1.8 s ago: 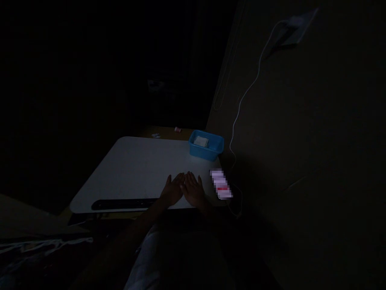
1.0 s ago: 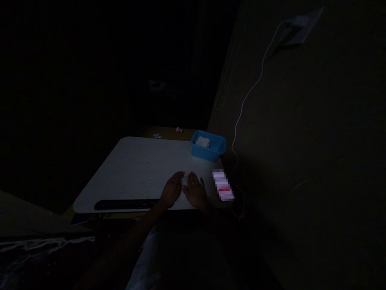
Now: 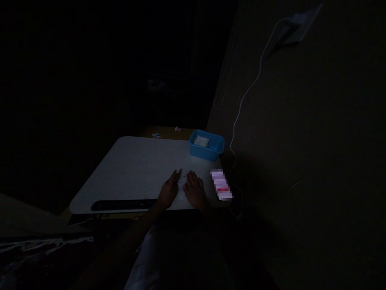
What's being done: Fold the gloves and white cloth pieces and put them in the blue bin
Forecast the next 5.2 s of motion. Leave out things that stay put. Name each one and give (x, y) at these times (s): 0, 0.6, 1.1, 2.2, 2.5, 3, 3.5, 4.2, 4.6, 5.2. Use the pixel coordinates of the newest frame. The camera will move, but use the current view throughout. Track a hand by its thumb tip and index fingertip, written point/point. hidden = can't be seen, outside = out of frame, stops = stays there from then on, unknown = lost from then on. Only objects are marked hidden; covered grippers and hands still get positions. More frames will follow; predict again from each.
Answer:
white cloth piece: (182, 184) (182, 184) (183, 181) (189, 183) stops
left hand: (176, 182)/(179, 170) (175, 184)/(183, 171) (175, 184)/(182, 170) (182, 183)/(186, 173) (190, 194)/(192, 183) (187, 189)/(191, 181) (188, 187)/(193, 176) stops
right hand: (184, 186)/(186, 174) (186, 194)/(184, 180) (182, 194)/(180, 185) (194, 176)/(191, 173) (200, 178)/(198, 173) (195, 184)/(194, 175) (189, 187)/(192, 176) stops

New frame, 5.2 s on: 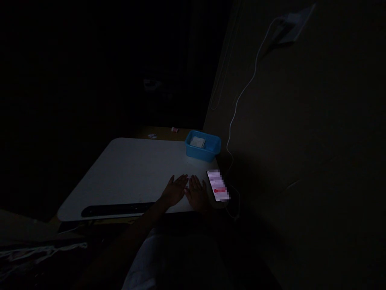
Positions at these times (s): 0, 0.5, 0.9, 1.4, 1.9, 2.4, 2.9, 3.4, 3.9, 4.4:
white cloth piece: (188, 184) (189, 184) (186, 183) (189, 181) (190, 181) (185, 193) (184, 193) (182, 190) stops
left hand: (184, 189)/(190, 180) (186, 188)/(190, 179) (183, 182)/(184, 173) (186, 182)/(186, 170) (186, 186)/(190, 172) (176, 196)/(182, 190) (181, 197)/(183, 185) (179, 193)/(184, 182) (179, 192)/(183, 182) (176, 196)/(182, 183)
right hand: (186, 189)/(188, 179) (190, 190)/(188, 182) (189, 191)/(187, 183) (191, 192)/(190, 180) (191, 189)/(194, 173) (199, 195)/(190, 188) (192, 195)/(185, 186) (182, 193)/(183, 181) (183, 193)/(183, 181) (179, 196)/(181, 183)

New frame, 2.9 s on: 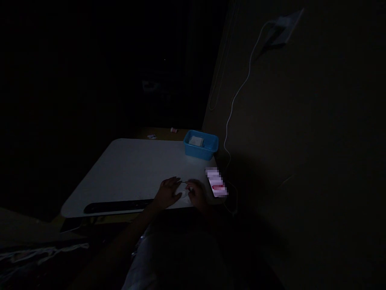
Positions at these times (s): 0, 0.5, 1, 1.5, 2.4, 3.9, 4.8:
white cloth piece: (183, 190) (181, 188) (182, 187) (180, 187) (182, 189) (193, 159) hidden
left hand: (180, 194)/(182, 182) (178, 191)/(183, 180) (178, 189)/(182, 180) (176, 193)/(181, 181) (178, 191)/(180, 180) (192, 153)/(189, 150) (189, 138)/(187, 136)
right hand: (191, 192)/(184, 184) (181, 190)/(182, 179) (182, 190)/(182, 179) (178, 193)/(180, 181) (183, 188)/(182, 184) (196, 159)/(195, 158) unknown

